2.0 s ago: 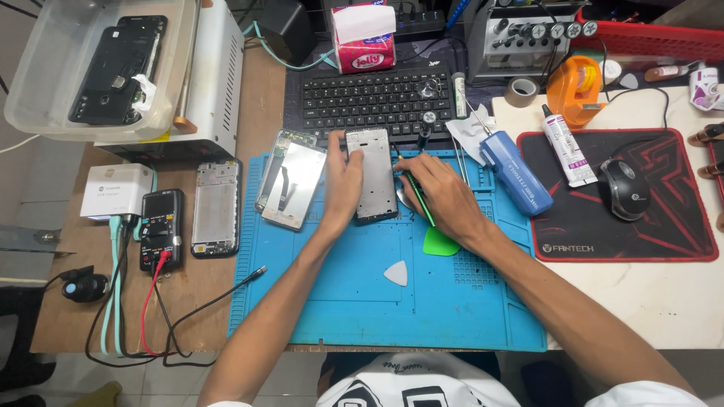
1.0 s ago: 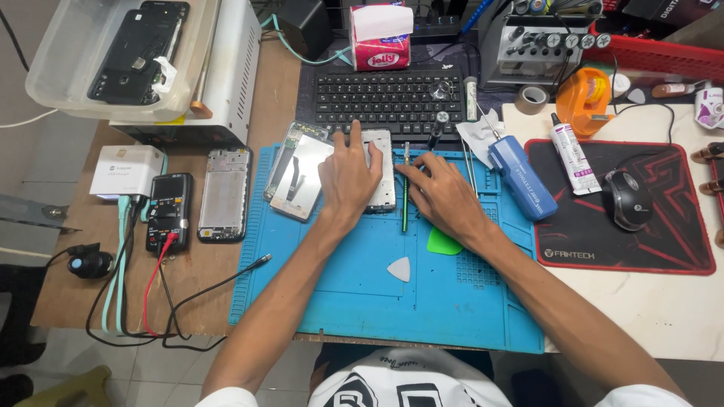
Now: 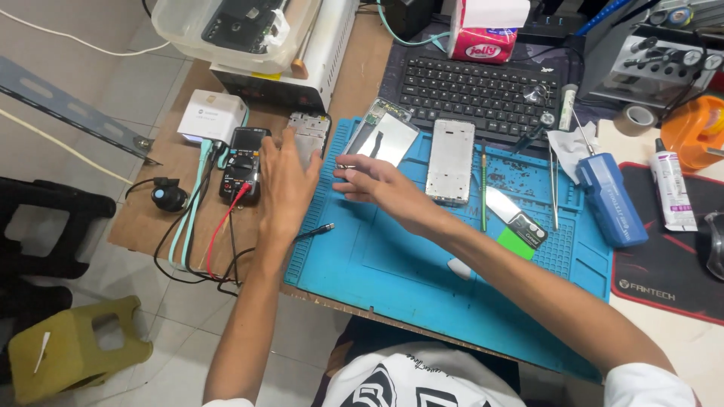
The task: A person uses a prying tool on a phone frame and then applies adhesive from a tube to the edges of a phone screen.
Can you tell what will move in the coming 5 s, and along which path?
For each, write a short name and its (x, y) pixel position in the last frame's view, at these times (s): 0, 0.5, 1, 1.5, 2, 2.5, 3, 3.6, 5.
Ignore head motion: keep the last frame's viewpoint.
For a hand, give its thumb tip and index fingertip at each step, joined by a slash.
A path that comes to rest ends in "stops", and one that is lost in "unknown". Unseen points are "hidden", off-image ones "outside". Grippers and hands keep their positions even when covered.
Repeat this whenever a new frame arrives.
black-edged phone frame with grey plate: (304, 153) (308, 152) (324, 151) (420, 172) (520, 200) (576, 209) (606, 216) (590, 201) (575, 226)
white and purple adhesive tube: (673, 190) (673, 190) (673, 190) (673, 190) (673, 190) outside (687, 175) (692, 172) (672, 172)
left hand: (312, 152)/(292, 131) (318, 160)/(297, 130) (326, 145)/(335, 134) (422, 148)/(449, 154) (550, 173)/(556, 194) (584, 183)/(575, 174) (663, 172)/(645, 159) (654, 149)/(645, 138) (659, 167)/(645, 187)
right hand: (346, 171)/(335, 159) (329, 173)/(328, 157) (361, 163)/(349, 138) (509, 146)/(505, 126) (592, 171)/(589, 175) outside (694, 177)/outside outside outside/(709, 153)

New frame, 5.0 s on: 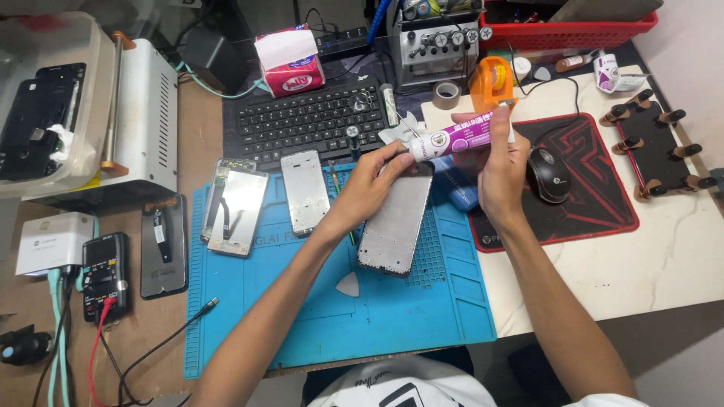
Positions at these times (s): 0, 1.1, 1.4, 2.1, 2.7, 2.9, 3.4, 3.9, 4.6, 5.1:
black-edged phone frame with grey plate: (396, 218) (356, 247) (337, 232) (347, 226) (324, 224) (346, 225) (378, 202) (374, 188) (392, 192) (394, 192)
white and purple adhesive tube: (459, 137) (440, 171) (444, 172) (422, 158) (410, 164) (443, 152) (501, 130) (492, 152) (420, 209) (417, 208)
left hand: (414, 151)/(418, 169) (375, 174)/(376, 196) (343, 163)/(340, 197) (364, 175)/(370, 176) (331, 174)/(326, 177) (333, 177)/(330, 178) (335, 180)/(360, 164) (330, 156)/(365, 153) (330, 164)/(381, 156) (333, 165)/(383, 157)
right hand: (505, 110)/(459, 119) (420, 183)/(410, 160) (421, 188)/(409, 160) (388, 176)/(393, 157) (374, 181)/(378, 162) (425, 154)/(419, 137) (492, 116)/(485, 104) (476, 148)/(471, 133) (403, 199)/(400, 183) (405, 195)/(401, 182)

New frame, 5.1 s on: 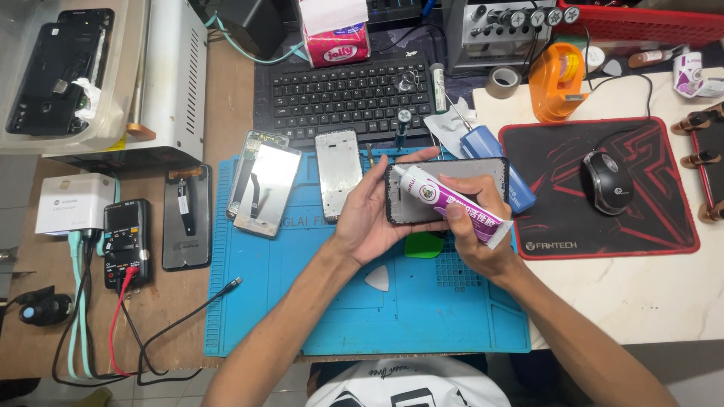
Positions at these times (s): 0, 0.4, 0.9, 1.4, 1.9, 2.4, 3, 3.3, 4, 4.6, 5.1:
left hand: (383, 155)/(437, 151) (385, 157)/(438, 152) (386, 158)/(437, 154) (386, 159)/(437, 153) (384, 151)/(439, 151) (388, 154)/(444, 160) stops

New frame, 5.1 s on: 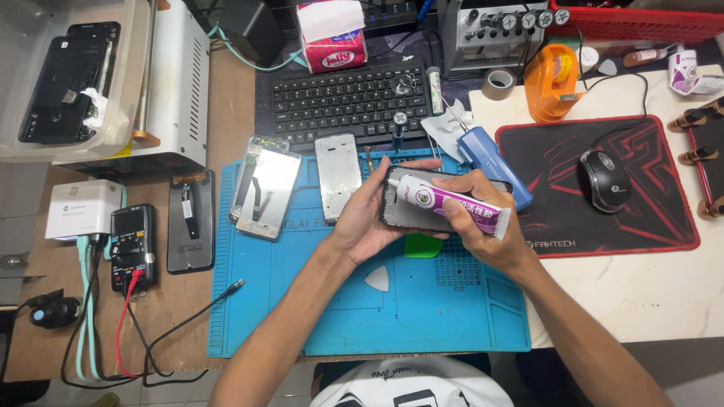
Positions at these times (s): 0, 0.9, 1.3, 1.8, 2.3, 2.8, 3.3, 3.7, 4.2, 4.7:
white and purple adhesive tube: (452, 206) (451, 209) (448, 216) (444, 224) (443, 222) (443, 220) (444, 217) (444, 216) (448, 209) (448, 210)
right hand: (444, 200)/(442, 184) (443, 202)/(440, 187) (443, 207)/(438, 196) (434, 217)/(430, 208) (433, 218)/(430, 208) (435, 214)/(431, 203) (436, 214)/(431, 200) (436, 212)/(431, 198) (442, 202)/(436, 187) (441, 203)/(436, 188)

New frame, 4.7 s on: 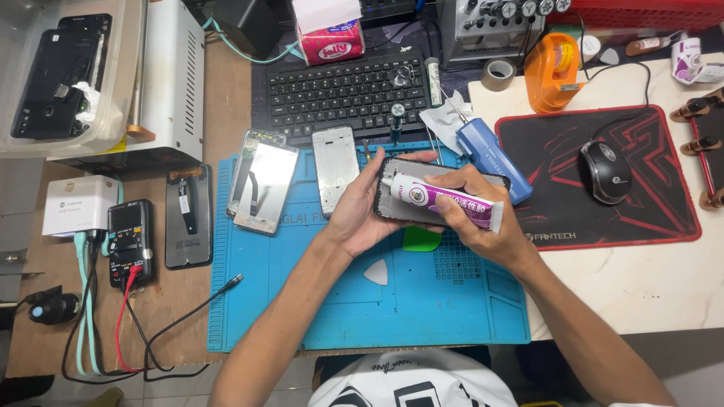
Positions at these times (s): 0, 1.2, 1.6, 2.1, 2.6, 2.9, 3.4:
black-edged phone frame with grey plate: (441, 193) (441, 193) (434, 189) (402, 176) (402, 188) (407, 194) (409, 195)
white and purple adhesive tube: (446, 202) (444, 212) (479, 193) (521, 181) (475, 189) (466, 192) (460, 193)
left hand: (378, 149)/(436, 154) (378, 147)/(432, 152) (378, 144)/(433, 146) (357, 200)/(401, 142) (382, 152)/(425, 159) (390, 155)/(433, 168) (390, 158)/(432, 172)
right hand: (439, 196)/(434, 180) (435, 206)/(429, 194) (485, 187)/(477, 170) (536, 196)/(539, 162) (478, 189)/(480, 169) (466, 188)/(467, 175) (454, 190)/(458, 182)

